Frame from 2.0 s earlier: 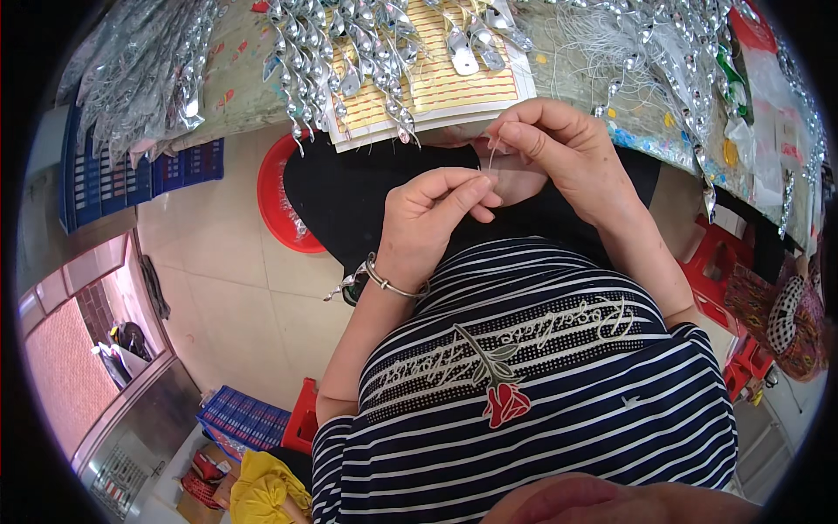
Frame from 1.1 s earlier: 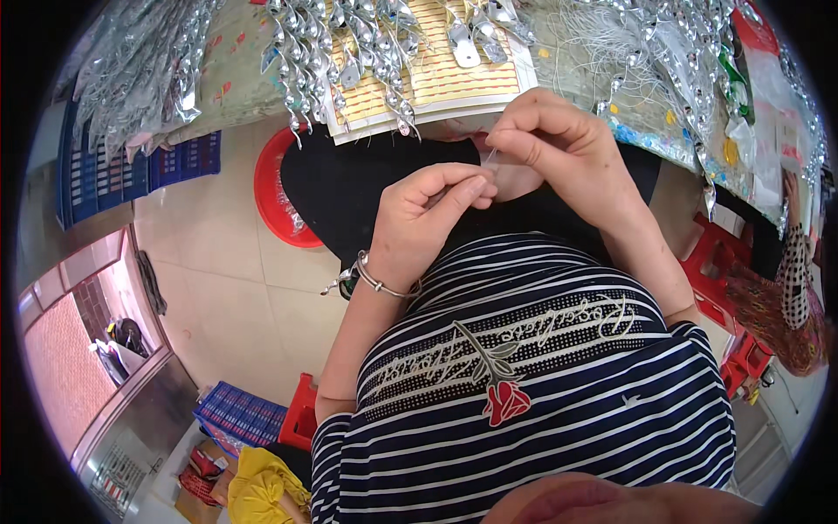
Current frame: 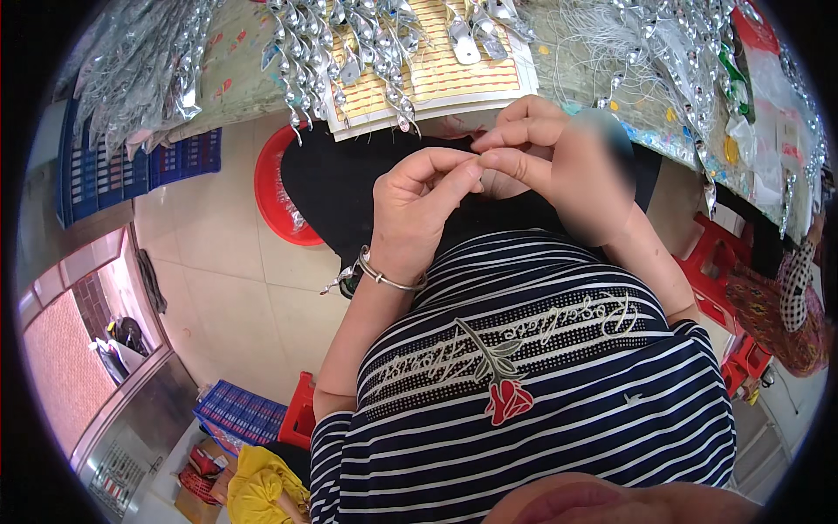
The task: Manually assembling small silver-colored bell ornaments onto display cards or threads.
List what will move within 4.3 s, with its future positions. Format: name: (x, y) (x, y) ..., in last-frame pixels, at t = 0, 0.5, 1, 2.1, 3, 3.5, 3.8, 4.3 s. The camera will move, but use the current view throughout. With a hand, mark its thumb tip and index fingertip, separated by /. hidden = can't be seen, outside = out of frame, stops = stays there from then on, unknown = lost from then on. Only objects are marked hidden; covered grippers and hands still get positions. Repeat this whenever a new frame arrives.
thin silver string: (477, 156) (506, 140) (479, 155) (483, 162) (471, 154) stops
right hand: (496, 160)/(482, 145) (544, 116)/(538, 126) (505, 167)/(504, 167) (485, 150)/(481, 155) (493, 166)/(494, 158) (491, 166)/(494, 155) (487, 172)/(489, 162) (489, 159)/(487, 156)

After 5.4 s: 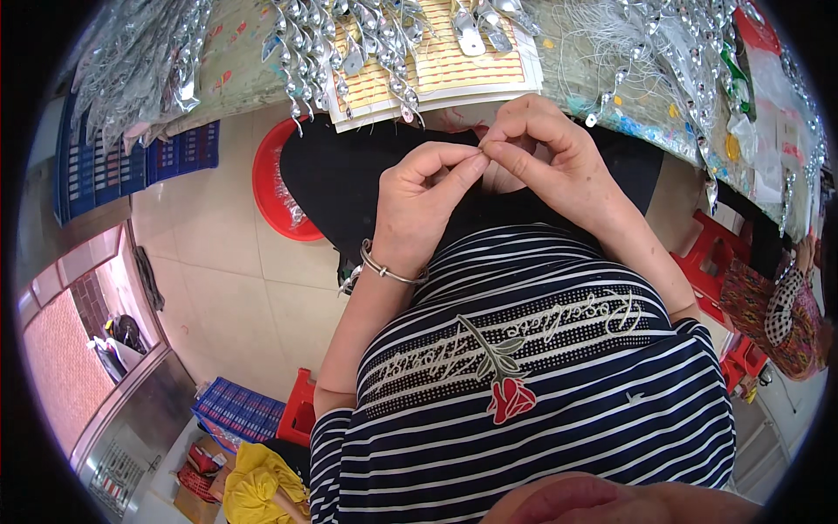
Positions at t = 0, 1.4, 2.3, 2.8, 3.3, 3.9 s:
silver spiral ornament: (356, 274) (355, 274) (353, 273) (347, 281) (348, 280) (380, 107)
thin silver string: (482, 151) (482, 157) (504, 135) (519, 146) (535, 140) hidden
left hand: (477, 162)/(480, 153) (477, 170)/(481, 159) (474, 173)/(485, 170) (482, 182)/(493, 174) (494, 201)/(507, 174) (369, 173)/(374, 160)
right hand: (496, 154)/(491, 146) (497, 153)/(491, 150) (536, 102)/(523, 114) (609, 65)/(606, 66) (608, 47)/(601, 54) (619, 13)/(594, 14)

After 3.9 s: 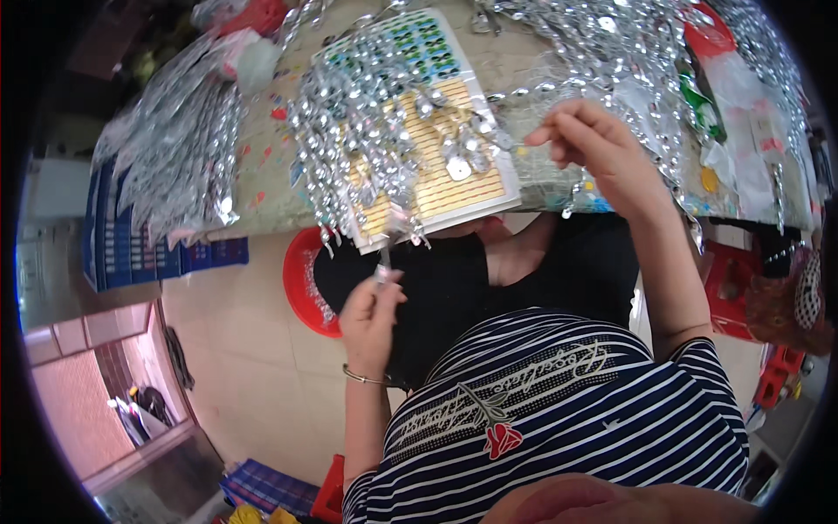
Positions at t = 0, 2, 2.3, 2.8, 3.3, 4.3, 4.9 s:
silver spiral ornament: hidden (537, 281) (462, 259) (317, 226) (400, 243) (398, 201) (461, 169)
thin silver string: hidden hidden hidden hidden hidden (554, 172) (534, 202)
left hand: (390, 287)/(393, 275) (337, 190)/(328, 155) (356, 177)/(400, 158) (300, 189)/(314, 172) (404, 263)/(418, 267) (434, 215)/(439, 213) (501, 209)/(503, 198)
right hand: (565, 117)/(547, 123) (515, 284)/(494, 275) (497, 327)/(472, 320) (496, 126)/(480, 104) (491, 67)/(494, 59) (549, 143)/(550, 147) (526, 173)/(525, 176)

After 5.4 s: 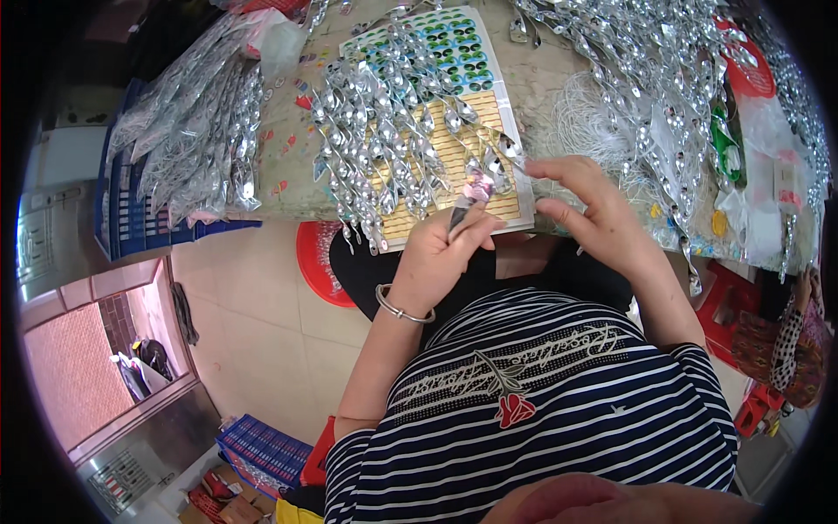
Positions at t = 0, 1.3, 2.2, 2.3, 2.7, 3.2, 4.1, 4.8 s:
silver spiral ornament: (474, 194) (479, 182) (466, 189) (467, 190) (468, 192) (480, 203) (478, 243) (436, 276)
thin silver string: hidden (504, 173) (500, 180) (501, 181) (495, 190) (489, 192) (479, 236) (470, 254)
left hand: (486, 226)/(495, 224) (476, 220)/(481, 191) (470, 229)/(463, 192) (470, 230)/(461, 192) (472, 232)/(463, 194) (483, 243)/(473, 193) (483, 254)/(491, 229) (434, 273)/(437, 258)
right hand: (544, 197)/(541, 173) (519, 194)/(518, 187) (518, 189)/(520, 183) (519, 189)/(520, 184) (514, 200)/(516, 194) (501, 201)/(506, 199) (486, 225)/(475, 225) (513, 242)/(511, 235)

